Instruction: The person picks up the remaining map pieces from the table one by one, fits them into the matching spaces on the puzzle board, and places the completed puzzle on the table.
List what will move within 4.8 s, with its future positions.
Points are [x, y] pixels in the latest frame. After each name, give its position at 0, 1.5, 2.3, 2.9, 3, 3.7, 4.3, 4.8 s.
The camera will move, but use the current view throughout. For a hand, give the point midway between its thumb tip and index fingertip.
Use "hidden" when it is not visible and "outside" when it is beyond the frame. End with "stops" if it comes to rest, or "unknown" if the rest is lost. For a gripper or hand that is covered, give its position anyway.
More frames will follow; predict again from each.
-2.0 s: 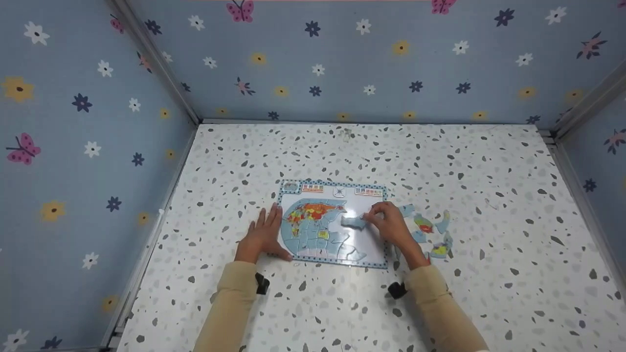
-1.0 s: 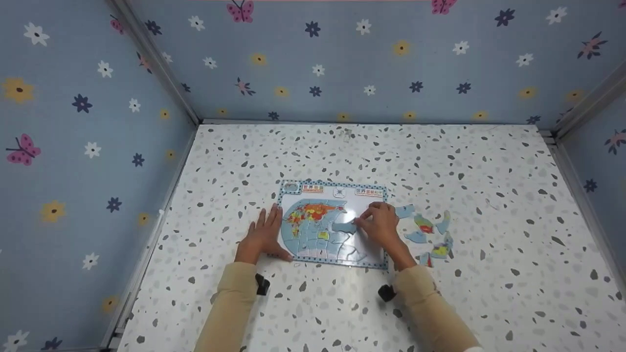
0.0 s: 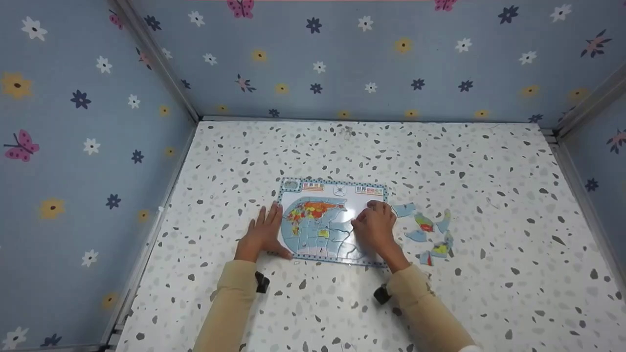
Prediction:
right hand: [348, 217] [347, 219] [348, 220] [348, 219] [348, 219] [348, 219] [358, 216] [369, 217]

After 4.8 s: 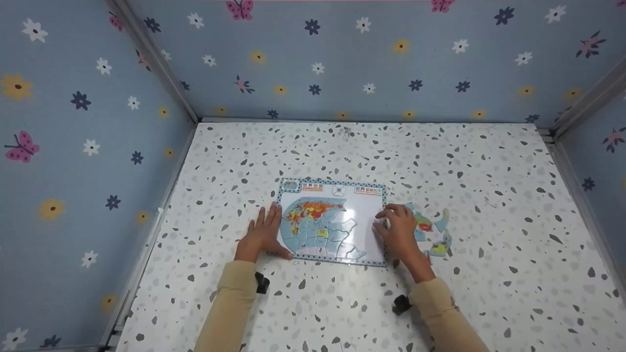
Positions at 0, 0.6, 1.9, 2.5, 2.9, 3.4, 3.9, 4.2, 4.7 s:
pointed light blue puzzle piece: [420, 236] [420, 236] [420, 236] [420, 236] [417, 236] [410, 234] [405, 229] [399, 224] [392, 216]
right hand: [368, 216] [381, 218] [411, 229] [413, 231] [414, 232] [410, 228] [406, 221] [401, 216] [393, 207]

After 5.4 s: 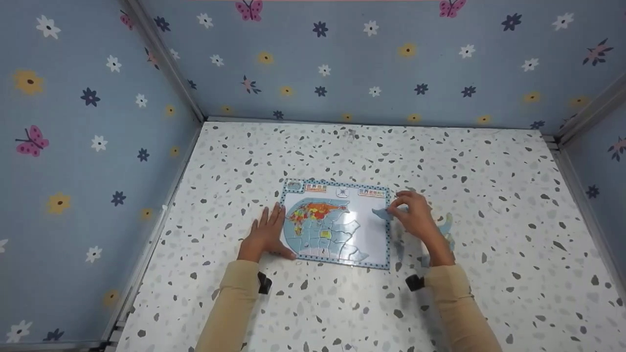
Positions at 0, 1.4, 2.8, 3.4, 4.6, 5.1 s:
pointed light blue puzzle piece: [381, 213] [356, 215] [342, 220] stops
right hand: [383, 205] [356, 205] [339, 206] [338, 207] [347, 209] [347, 209]

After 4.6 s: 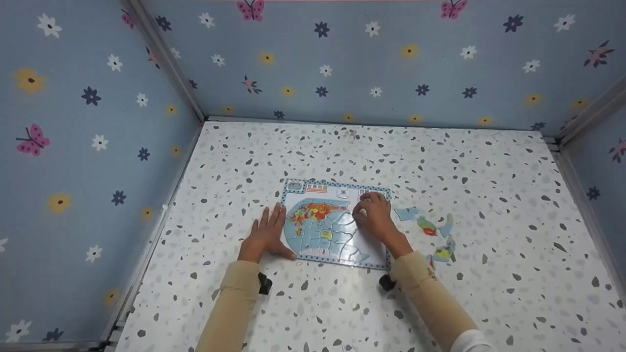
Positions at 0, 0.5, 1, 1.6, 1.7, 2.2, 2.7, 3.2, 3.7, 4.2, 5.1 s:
light blue puzzle piece with dark mark: [407, 213] [407, 213] [407, 213] [407, 213] [407, 213] [407, 213] [407, 213] [408, 212] [406, 212] [402, 210] [388, 214]
right hand: [347, 209] [347, 209] [350, 209] [365, 208] [368, 208] [383, 205] [402, 205] [405, 209] [404, 208] [401, 207] [387, 210]

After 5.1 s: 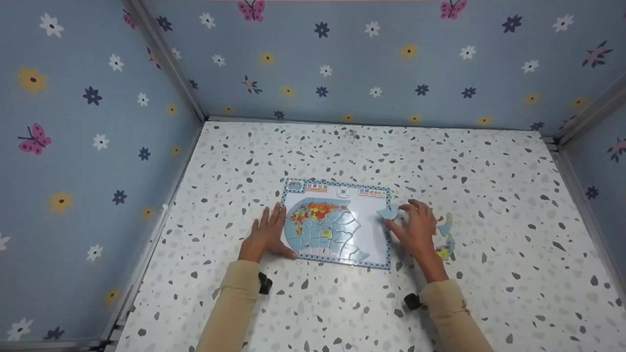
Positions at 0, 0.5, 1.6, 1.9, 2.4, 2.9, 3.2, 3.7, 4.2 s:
light blue puzzle piece with dark mark: [388, 212] [380, 218] [364, 232] [361, 234] stops
right hand: [387, 209] [377, 214] [362, 227] stops

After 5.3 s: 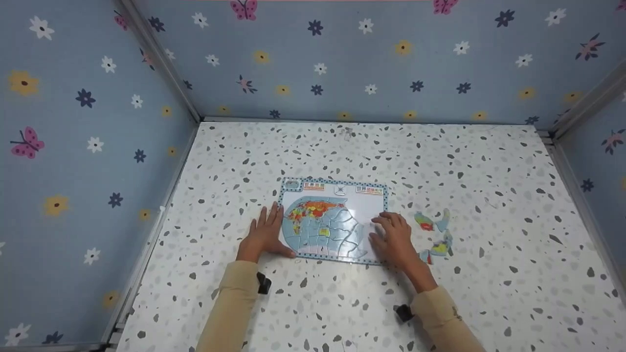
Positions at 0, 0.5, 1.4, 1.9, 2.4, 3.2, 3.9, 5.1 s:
right hand: [364, 223] [379, 221] [399, 222] [405, 229] [410, 239] [420, 251] [421, 252] [427, 247]

